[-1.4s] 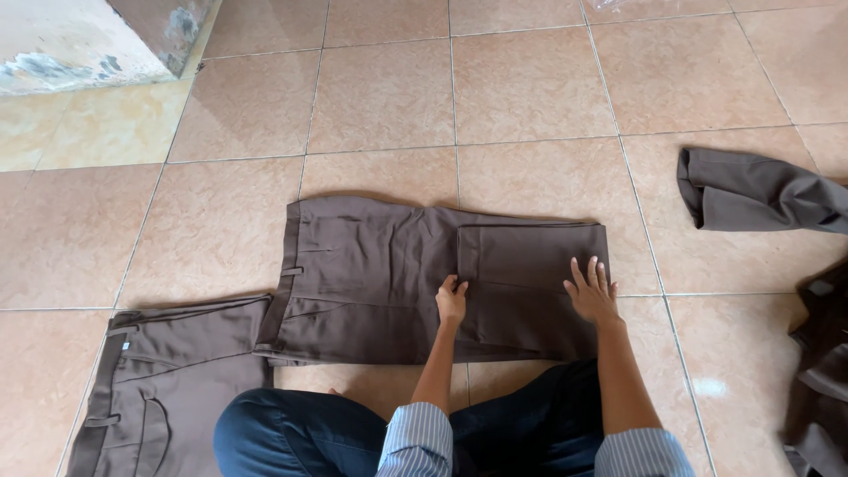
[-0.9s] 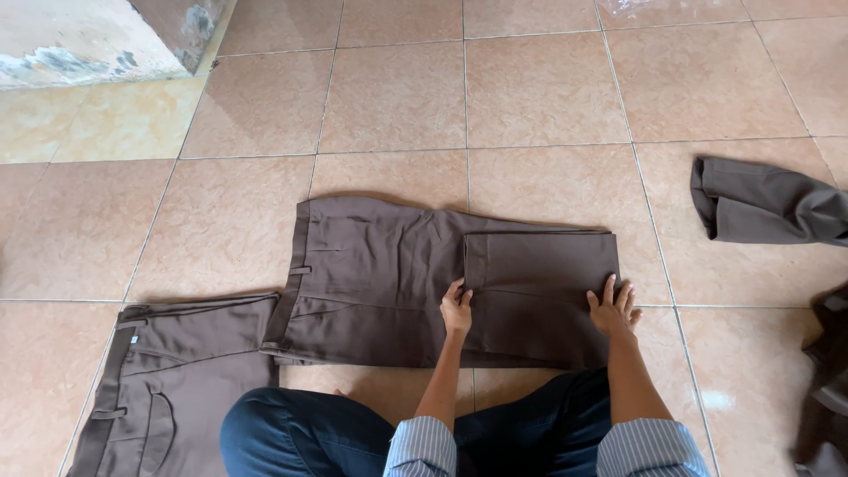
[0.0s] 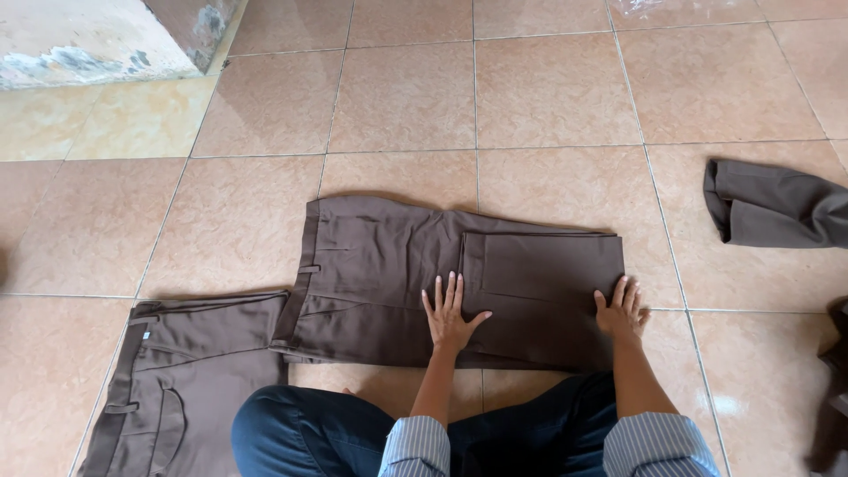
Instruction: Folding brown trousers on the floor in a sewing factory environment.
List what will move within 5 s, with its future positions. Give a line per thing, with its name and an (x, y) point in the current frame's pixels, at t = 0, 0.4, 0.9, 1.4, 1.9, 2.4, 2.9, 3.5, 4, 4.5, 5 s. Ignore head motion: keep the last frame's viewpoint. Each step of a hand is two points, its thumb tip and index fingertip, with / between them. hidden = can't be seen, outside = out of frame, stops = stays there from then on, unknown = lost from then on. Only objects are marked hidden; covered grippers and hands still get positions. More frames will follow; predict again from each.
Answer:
brown trousers: (453, 285) (465, 288) (546, 292) (543, 289) (483, 292) (465, 291) (460, 288) (475, 293) (484, 283) (471, 285) (471, 301)
left hand: (491, 315)/(461, 277) (491, 317)/(468, 284) (380, 341)/(356, 359) (368, 353)/(359, 361) (504, 247)/(519, 243) (428, 264)/(416, 248) (393, 279)/(380, 276) (409, 283)/(394, 284) (411, 277)/(402, 258) (390, 293)/(396, 294) (431, 290)/(410, 265)
right hand: (598, 291)/(625, 280) (633, 295)/(648, 295) (730, 261)/(750, 254) (724, 254)/(741, 250) (542, 251)/(551, 239) (490, 296)/(497, 275) (496, 292)/(503, 268) (538, 274)/(553, 269) (555, 262)/(558, 241) (568, 296)/(547, 288) (516, 289)/(519, 264)

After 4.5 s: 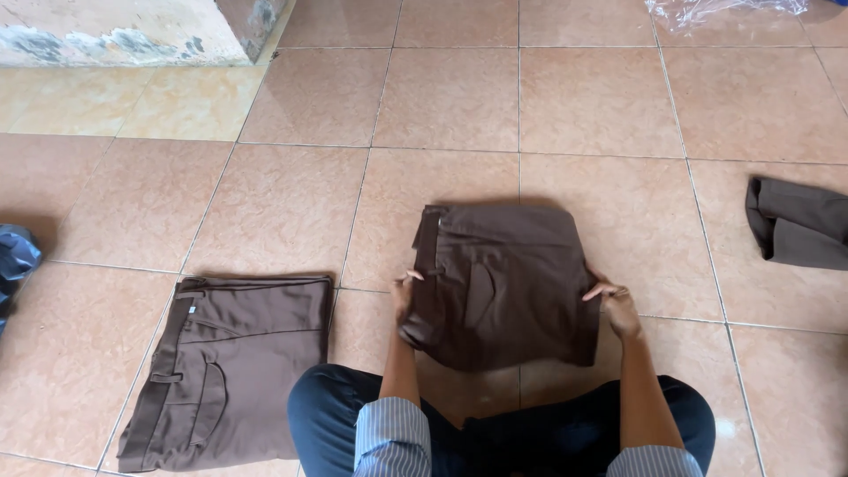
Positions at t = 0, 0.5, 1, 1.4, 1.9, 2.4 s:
brown trousers: (501, 285) (500, 300) (502, 310) (503, 306) (314, 255) (251, 347)
left hand: (418, 288)/(424, 289) (461, 287)/(443, 261) (442, 279)/(411, 279) (435, 269)/(422, 264) (227, 237)/(208, 226) (186, 351)/(142, 341)
right hand: (599, 302)/(579, 293) (547, 292)/(551, 268) (565, 293)/(597, 295) (554, 287)/(569, 281) (379, 244)/(392, 238) (343, 330)/(344, 314)

